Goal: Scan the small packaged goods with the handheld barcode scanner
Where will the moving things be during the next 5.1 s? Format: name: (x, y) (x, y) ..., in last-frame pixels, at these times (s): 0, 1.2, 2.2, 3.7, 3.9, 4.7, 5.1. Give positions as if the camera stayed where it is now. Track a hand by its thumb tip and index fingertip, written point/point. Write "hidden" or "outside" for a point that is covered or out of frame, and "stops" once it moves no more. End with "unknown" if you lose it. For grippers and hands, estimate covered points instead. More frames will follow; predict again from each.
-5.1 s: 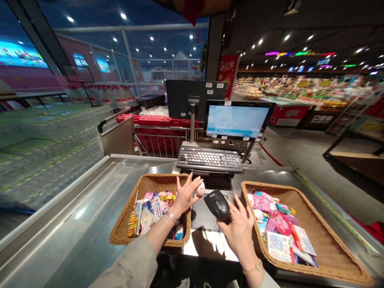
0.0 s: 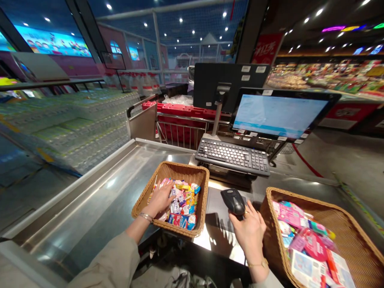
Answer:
black handheld barcode scanner: (233, 202) (237, 198) (237, 201) (232, 208) (233, 208) (237, 208) (248, 213)
yellow candy packet: (184, 186) (184, 185) (194, 184) (217, 186) (219, 187) (222, 186) (230, 188)
left hand: (174, 195)/(176, 183) (180, 189)/(178, 187) (188, 185)/(192, 179) (207, 186)/(213, 182) (209, 186)/(214, 182) (211, 186)/(216, 181) (219, 188)/(224, 182)
right hand: (233, 211)/(235, 207) (236, 207)/(239, 205) (236, 210)/(238, 207) (235, 222)/(234, 214) (236, 223)/(235, 215) (240, 223)/(239, 215) (250, 228)/(251, 218)

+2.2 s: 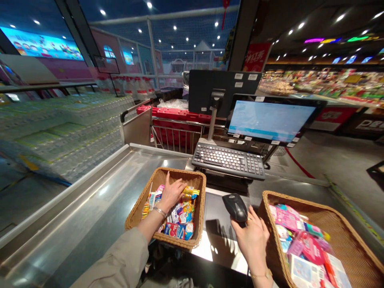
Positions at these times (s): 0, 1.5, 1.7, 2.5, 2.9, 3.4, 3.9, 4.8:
black handheld barcode scanner: (235, 207) (230, 215) (231, 216) (235, 216) (247, 220) (265, 231) (292, 239) (356, 273)
yellow candy packet: (191, 191) (215, 192) (216, 193) (219, 192) (226, 193) (241, 198) (260, 200) (296, 215)
left hand: (184, 192)/(189, 185) (205, 193)/(210, 189) (206, 193)/(212, 189) (209, 193)/(214, 188) (217, 195)/(222, 189) (231, 198)/(236, 192) (252, 203)/(256, 195) (289, 216)/(292, 209)
right hand: (234, 218)/(236, 214) (234, 231)/(233, 222) (235, 231)/(233, 223) (239, 232)/(238, 223) (249, 237)/(250, 225) (265, 245)/(269, 234) (289, 249)/(296, 245) (350, 282)/(353, 282)

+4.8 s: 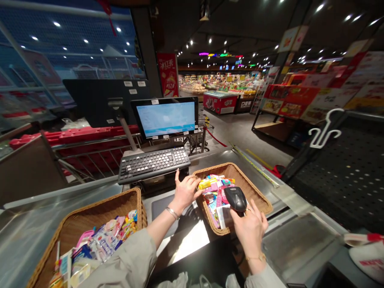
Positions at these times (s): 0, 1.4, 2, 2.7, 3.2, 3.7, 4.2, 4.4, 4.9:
black handheld barcode scanner: (235, 199) (213, 194) (178, 204) (166, 208) stops
yellow candy packet: (206, 183) hidden (215, 205) stops
white and purple candy stick pack: hidden hidden hidden hidden hidden hidden (115, 220) (110, 230) (118, 236)
left hand: (201, 187)/(202, 181) (189, 196)/(183, 177) (140, 224)/(130, 204) (113, 246)/(113, 227) (122, 247)/(120, 236) (112, 244)/(115, 250) (93, 231)/(100, 230) (90, 237)/(96, 246) (93, 247)/(98, 240)
right hand: (233, 207)/(237, 205) (211, 203)/(217, 198) (178, 214)/(182, 207) (166, 217)/(170, 212) stops

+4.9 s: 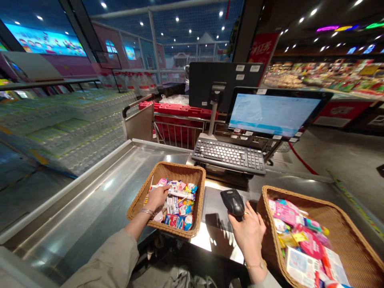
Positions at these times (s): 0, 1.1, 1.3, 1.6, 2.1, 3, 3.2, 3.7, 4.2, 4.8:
black handheld barcode scanner: (233, 202) (235, 204) (237, 204) (235, 204) (233, 204) (222, 205) (222, 205) (224, 207) (246, 210) (282, 228)
white and purple candy stick pack: (181, 194) (183, 196) (183, 196) (182, 191) (192, 188) (213, 181) (214, 181) (216, 182) (226, 184) (248, 188)
left hand: (168, 191)/(170, 187) (174, 197)/(175, 194) (174, 195)/(175, 193) (174, 188)/(178, 188) (177, 174)/(183, 171) (200, 179)/(204, 176) (201, 180)/(205, 176) (202, 179)/(207, 177) (215, 181)/(218, 177) (242, 185)/(245, 181)
right hand: (232, 212)/(235, 209) (235, 213)/(237, 210) (236, 214)/(238, 210) (235, 214)/(237, 210) (233, 214)/(235, 208) (226, 217)/(224, 211) (225, 218)/(224, 212) (228, 221)/(226, 216) (249, 224)/(250, 214) (282, 240)/(286, 233)

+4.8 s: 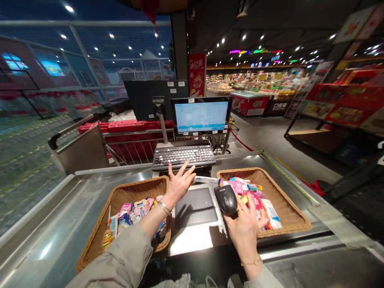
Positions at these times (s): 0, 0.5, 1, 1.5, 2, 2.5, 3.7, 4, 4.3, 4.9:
black handheld barcode scanner: (226, 200) (248, 205) (268, 212) (287, 221) (264, 209) (226, 197) (188, 196) (190, 195) stops
white and purple candy stick pack: (206, 180) (221, 182) (232, 186) (246, 191) (267, 206) stops
left hand: (195, 180)/(196, 175) (211, 179)/(213, 176) (225, 182)/(227, 181) (240, 185)/(246, 182) (227, 183)/(230, 174) (195, 187)/(195, 175) (136, 215)/(145, 208) (140, 214)/(145, 214) (142, 213)/(148, 212) (139, 206)/(141, 207)
right hand: (228, 209)/(230, 202) (246, 212)/(252, 207) (267, 221)/(271, 217) (286, 229)/(289, 228) (264, 218)/(268, 215) (227, 205)/(229, 201) (191, 205)/(192, 201) (192, 203)/(194, 200) stops

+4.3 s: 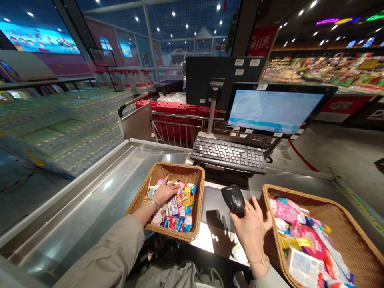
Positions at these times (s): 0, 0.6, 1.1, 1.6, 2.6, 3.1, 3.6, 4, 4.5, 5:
black handheld barcode scanner: (233, 199) (231, 199) (232, 200) (234, 203) (227, 202) (224, 203) (220, 205) (218, 206) (219, 208) (219, 209)
white and purple candy stick pack: hidden (183, 187) (182, 191) (185, 192) (184, 184) (189, 180) (196, 182) (201, 183) (204, 184) (204, 184)
left hand: (174, 193)/(179, 194) (173, 186)/(174, 187) (177, 192)/(177, 185) (180, 195)/(182, 190) (179, 186)/(179, 184) (183, 185)/(184, 181) (190, 185)/(191, 181) (195, 186)/(196, 183) stops
right hand: (234, 209)/(235, 206) (231, 208)/(233, 205) (232, 210)/(234, 206) (236, 214)/(237, 210) (229, 214)/(229, 210) (226, 216)/(226, 209) (225, 218)/(223, 214) (224, 220)/(221, 215) stops

